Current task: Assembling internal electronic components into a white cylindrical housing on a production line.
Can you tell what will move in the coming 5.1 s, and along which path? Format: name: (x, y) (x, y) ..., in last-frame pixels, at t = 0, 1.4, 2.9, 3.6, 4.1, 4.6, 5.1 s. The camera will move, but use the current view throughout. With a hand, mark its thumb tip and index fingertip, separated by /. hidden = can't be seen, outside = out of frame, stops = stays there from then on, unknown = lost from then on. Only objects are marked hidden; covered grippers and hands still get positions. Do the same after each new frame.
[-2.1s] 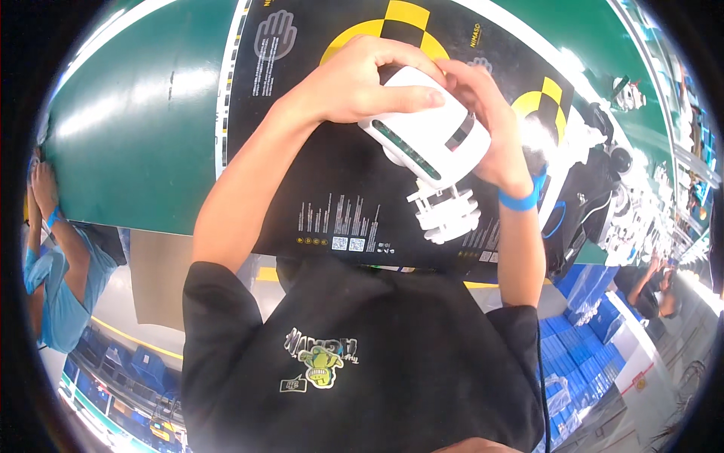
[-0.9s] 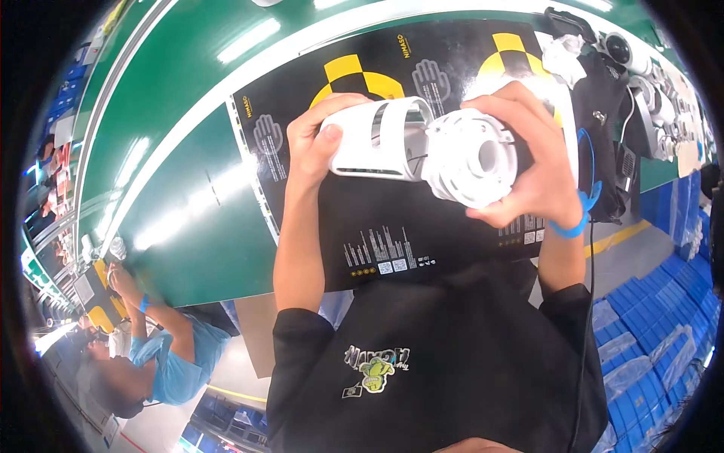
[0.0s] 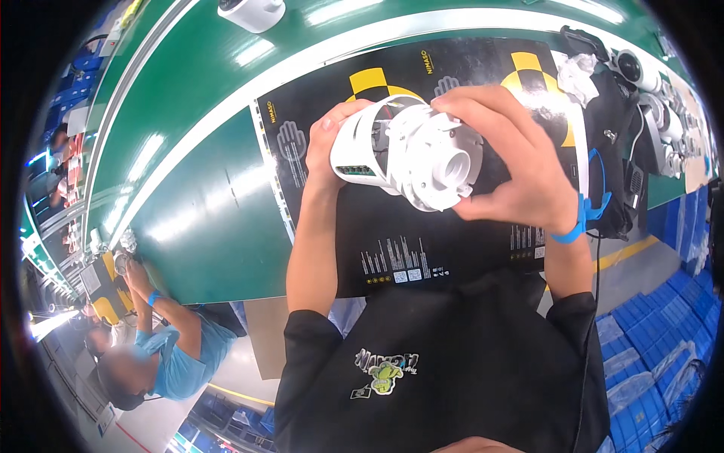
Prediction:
white cylindrical housing: (368, 145) (358, 146) (384, 175) (445, 203) (418, 161) (376, 125) (310, 5)
white motor module with wired circuit boards: (436, 157) (400, 130) (356, 164) (432, 179) (395, 155) (344, 129) (340, 61)
left hand: (323, 115)/(371, 105) (315, 108)/(369, 95) (408, 116)/(407, 79) (442, 132)/(454, 108) (423, 116)/(437, 74) (413, 139)/(396, 49) (369, 2)/outside
right hand: (457, 188)/(439, 112) (373, 182)/(373, 75) (384, 173)/(388, 82) (451, 214)/(397, 139) (416, 183)/(400, 89) (385, 140)/(422, 66) (398, 106)/(427, 57)

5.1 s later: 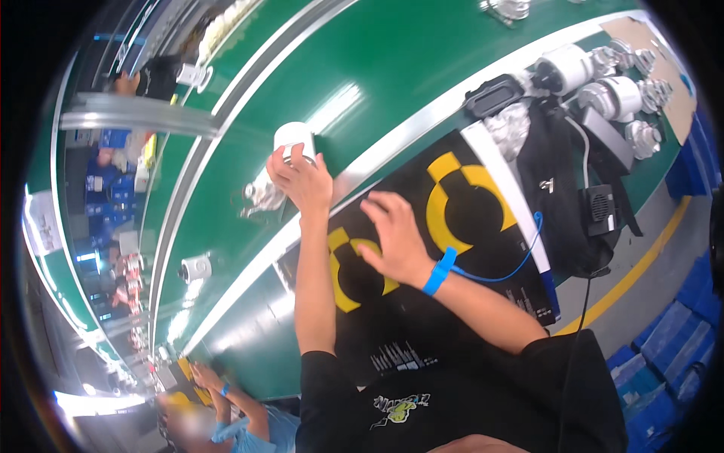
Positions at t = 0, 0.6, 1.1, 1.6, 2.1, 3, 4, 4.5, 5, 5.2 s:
white cylindrical housing: (294, 142) (249, 198) stops
white motor module with wired circuit boards: (303, 231) (247, 214) stops
white motor module with wired circuit boards: (510, 8) (510, 8) (510, 8) (464, 24) (415, 72) (425, 211) (425, 211) (468, 177) (473, 177) (439, 199)
white cylindrical housing: hidden outside outside outside outside (516, 3) (305, 268) (303, 250) (302, 251) (310, 258)
left hand: (319, 157)/(300, 146) (347, 136)/(343, 130) (359, 215)/(342, 206) (356, 221)/(338, 211) (335, 216)/(318, 209) (341, 220)/(322, 214) (303, 276)/(319, 234) (298, 245)/(314, 220) (303, 246)/(311, 219) (330, 274)/(313, 224)
right hand: (364, 247)/(365, 206) (372, 240)/(369, 216) (511, 13)/outside (465, 42)/(473, 15) (441, 95)/(403, 50) outside (377, 207)/(366, 213) (381, 159)/(379, 161) (380, 132)/(375, 133) (362, 128)/(351, 131)

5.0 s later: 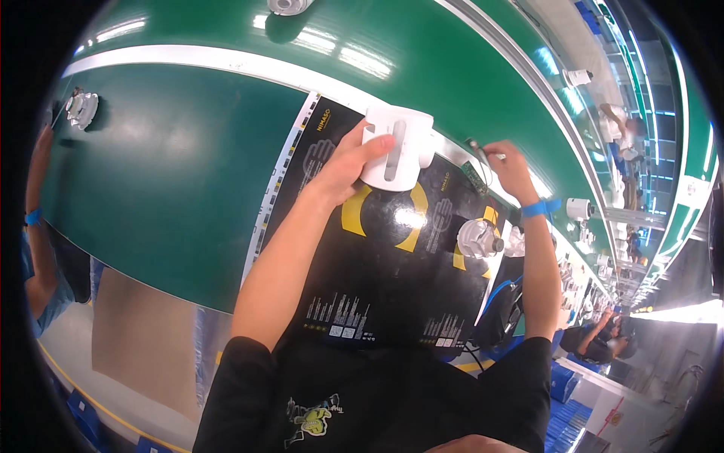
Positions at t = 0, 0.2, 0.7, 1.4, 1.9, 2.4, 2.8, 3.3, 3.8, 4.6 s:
white motor module with wired circuit boards: (478, 239) (478, 237) (475, 241) (461, 255) (459, 256) (463, 256) (464, 256) (468, 258) (469, 264) (468, 273)
white cylindrical housing: (396, 147) (423, 174) (440, 216) (416, 228) (409, 237) (407, 240) (403, 249) (398, 251) (412, 261) (426, 291)
left hand: (394, 142)/(396, 123) (404, 204)/(415, 139) (385, 241)/(425, 175) (375, 257)/(424, 196) (379, 258)/(427, 196) (383, 259)/(429, 201) (383, 266)/(431, 211) (380, 274)/(434, 220) (385, 283)/(435, 224) (392, 299)/(442, 240)
right hand: (490, 159)/(485, 153) (534, 178)/(533, 172) (517, 236)/(526, 237) (472, 212)/(475, 208) (471, 223)/(477, 222) (469, 221)/(476, 222) (463, 220)/(454, 191) (476, 246)/(424, 192) (459, 243)/(454, 223) (470, 261)/(474, 264)

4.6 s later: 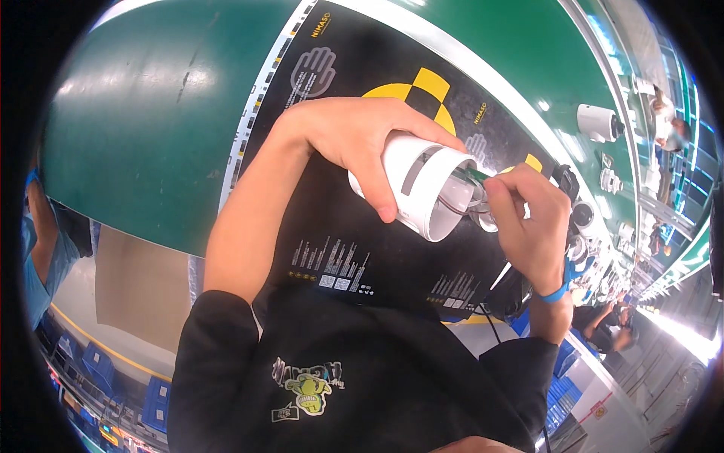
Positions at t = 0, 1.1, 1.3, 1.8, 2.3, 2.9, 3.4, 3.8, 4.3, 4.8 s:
white motor module with wired circuit boards: (485, 207) (488, 218) (489, 223) (495, 213) (505, 208) (514, 208) (514, 202) (508, 195) (520, 197) (520, 202)
white cylindrical housing: (416, 185) (399, 200) (408, 204) (404, 215) (401, 209) (406, 209) (402, 205) (426, 200) (426, 204) (418, 207)
left hand: (381, 223)/(452, 156) (384, 232)/(433, 165) (389, 238)/(440, 168) (388, 246)/(439, 182) (390, 237)/(437, 180) (397, 247)/(439, 172) (387, 239)/(429, 165) (383, 244)/(447, 174) (379, 254)/(446, 167) (373, 249)/(441, 172)
right hand: (489, 182)/(493, 188) (484, 190)/(488, 201) (491, 203)/(493, 211) (485, 222)/(486, 225) (484, 222)/(486, 224) (481, 212)/(481, 219) (480, 203)/(477, 208) (501, 207)/(496, 213) (500, 206)/(501, 212) (484, 222)/(489, 223)

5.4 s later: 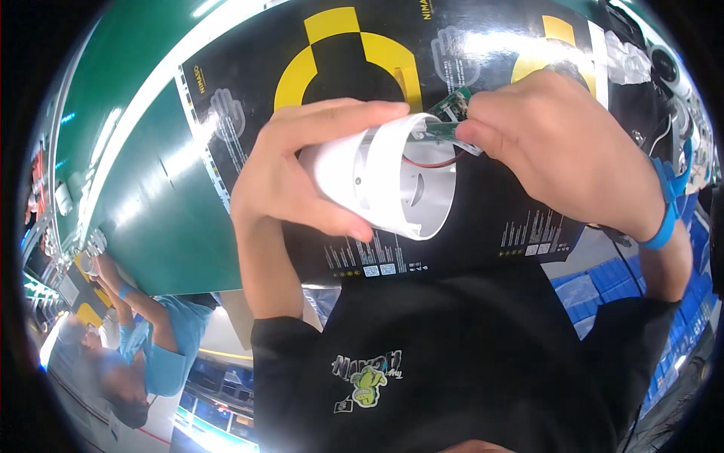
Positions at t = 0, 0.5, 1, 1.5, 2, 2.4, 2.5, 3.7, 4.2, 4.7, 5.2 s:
white motor module with wired circuit boards: (455, 113) (546, 106) (544, 129) (553, 147) (556, 163) (553, 121) (572, 98) (500, 104) (502, 97) (501, 104) (491, 133)
white cylindrical housing: (385, 177) (398, 230) (401, 251) (409, 282) (409, 301) (371, 271) (353, 280) (353, 154) (366, 150) (365, 143) (370, 145)
left hand: (364, 236)/(401, 118) (373, 285)/(401, 163) (404, 270)/(388, 216) (416, 306)/(402, 243) (402, 354)/(409, 248) (358, 337)/(361, 241) (337, 332)/(340, 234) (328, 224)/(351, 88) (345, 221)/(361, 87) (348, 214)/(359, 78) (351, 213)/(362, 82)
right hand: (477, 137)/(502, 133) (482, 180)/(513, 180) (486, 247)/(497, 230) (499, 270)/(508, 250) (493, 266)/(508, 259) (546, 161)/(545, 160) (574, 150)/(567, 159) (487, 172)/(492, 151) (500, 130)/(504, 128) (501, 117)/(512, 118) (508, 121)/(533, 122)

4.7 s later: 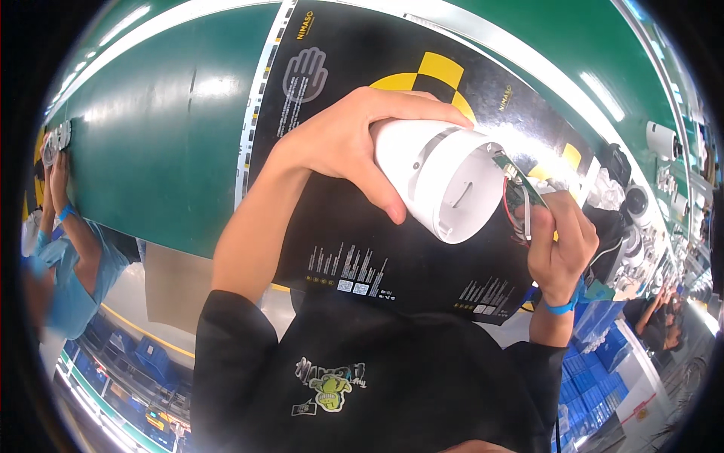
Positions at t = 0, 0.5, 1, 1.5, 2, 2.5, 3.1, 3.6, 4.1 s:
white motor module with wired circuit boards: (534, 198) (529, 216) (507, 221) (529, 198) (528, 202) (533, 207) (538, 245) (524, 238) (516, 221)
white cylindrical housing: (439, 179) (439, 182) (449, 188) (447, 162) (436, 174) (424, 174) (423, 179) (416, 183) (421, 178)
left hand: (389, 227)/(459, 130) (391, 227)/(458, 134) (403, 230)/(467, 147) (424, 211)/(464, 123) (396, 215)/(456, 132) (387, 221)/(445, 133) (389, 236)/(443, 129) (383, 229)/(441, 138) (386, 226)/(438, 127)
right hand: (531, 206)/(537, 210) (541, 213)/(558, 220) (505, 201)/(532, 206) (501, 149)/(493, 117) (517, 143)/(472, 121) (510, 134)/(515, 150) (470, 278)/(507, 266) (462, 288)/(499, 281) (457, 263)/(495, 249)

